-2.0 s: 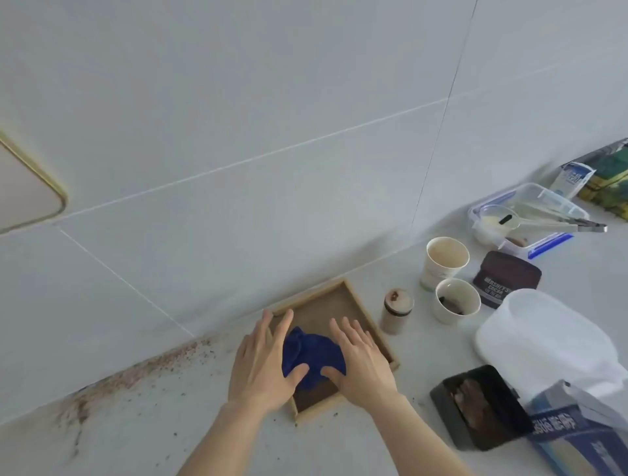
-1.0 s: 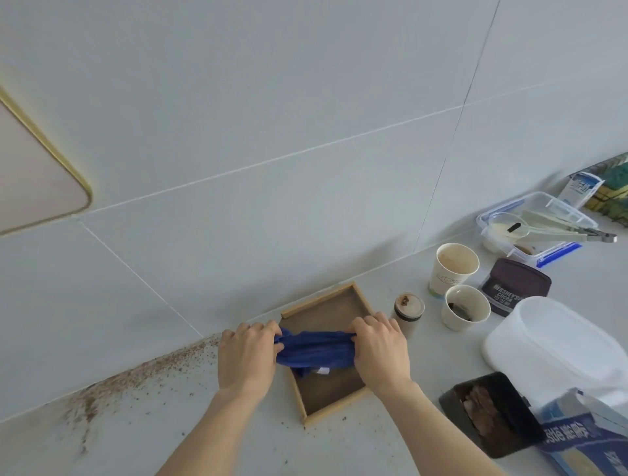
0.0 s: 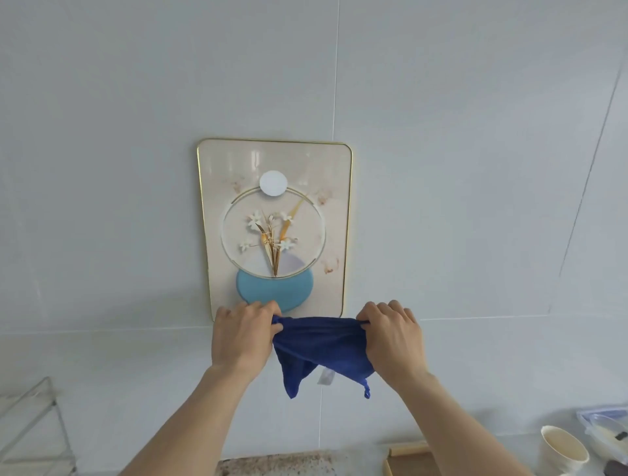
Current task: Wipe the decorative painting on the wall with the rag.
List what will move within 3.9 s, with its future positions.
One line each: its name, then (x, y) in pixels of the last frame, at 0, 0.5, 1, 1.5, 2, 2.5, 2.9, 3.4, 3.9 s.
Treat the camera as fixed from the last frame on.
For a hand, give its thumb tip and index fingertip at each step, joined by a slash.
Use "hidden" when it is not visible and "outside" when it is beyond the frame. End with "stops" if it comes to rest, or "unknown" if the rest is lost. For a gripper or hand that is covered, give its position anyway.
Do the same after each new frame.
dark blue rag: (323, 345) (317, 312) (323, 330) (331, 266) (334, 272) (337, 279) (337, 318) (323, 259) (336, 275)
left hand: (277, 312)/(274, 313) (278, 286)/(276, 281) (327, 294)/(331, 285) (299, 247)/(293, 215) (291, 242)/(289, 215) stops
right hand: (381, 328)/(365, 323) (359, 281)/(354, 282) (328, 296)/(326, 287) (342, 275)/(330, 255) (348, 273)/(332, 255) (345, 276)/(336, 253) (345, 316)/(332, 293) (335, 256)/(320, 238) (349, 274)/(337, 254)

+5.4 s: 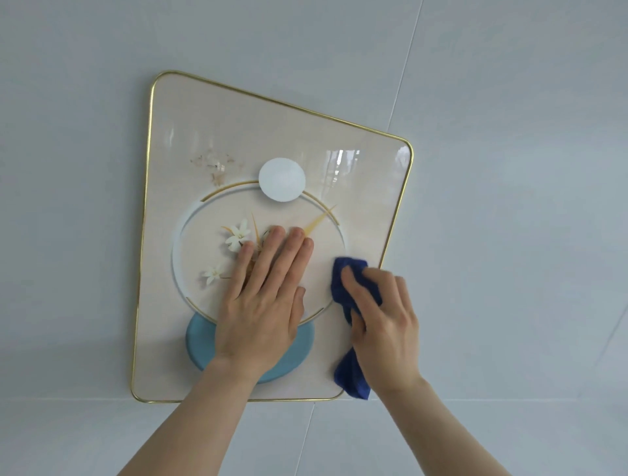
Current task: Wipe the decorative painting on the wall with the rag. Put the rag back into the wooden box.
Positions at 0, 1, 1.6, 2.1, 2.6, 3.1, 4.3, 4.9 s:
dark blue rag: (350, 304) (228, 217) (203, 191) (244, 174) (237, 209) (223, 233) (282, 423) outside
left hand: (293, 279)/(298, 234) (231, 255)/(141, 175) (225, 252)/(144, 180) (227, 252)/(144, 180) (228, 252)/(141, 180) (229, 252)/(141, 181) (211, 283)/(199, 237) (265, 389)/(282, 385)
right hand: (371, 310)/(354, 273) (259, 206)/(226, 173) (191, 143)/(168, 132) (268, 152)/(242, 113) (246, 184)/(218, 163) (225, 201)/(208, 195) (258, 350)/(289, 331) outside/(309, 394)

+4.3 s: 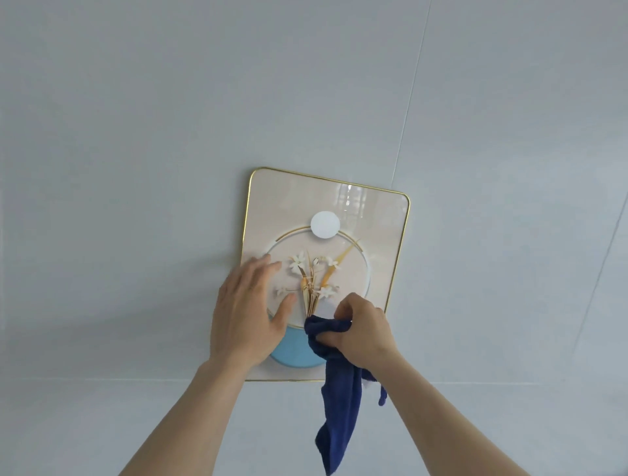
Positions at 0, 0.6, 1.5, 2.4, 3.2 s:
dark blue rag: (339, 378) (366, 409) (398, 437) outside outside
left hand: (290, 292)/(279, 264) (332, 352)/(342, 349) (350, 381)/(352, 379) outside outside
right hand: (320, 335)/(338, 322) (356, 394)/(357, 355) (415, 418)/(413, 422) outside outside

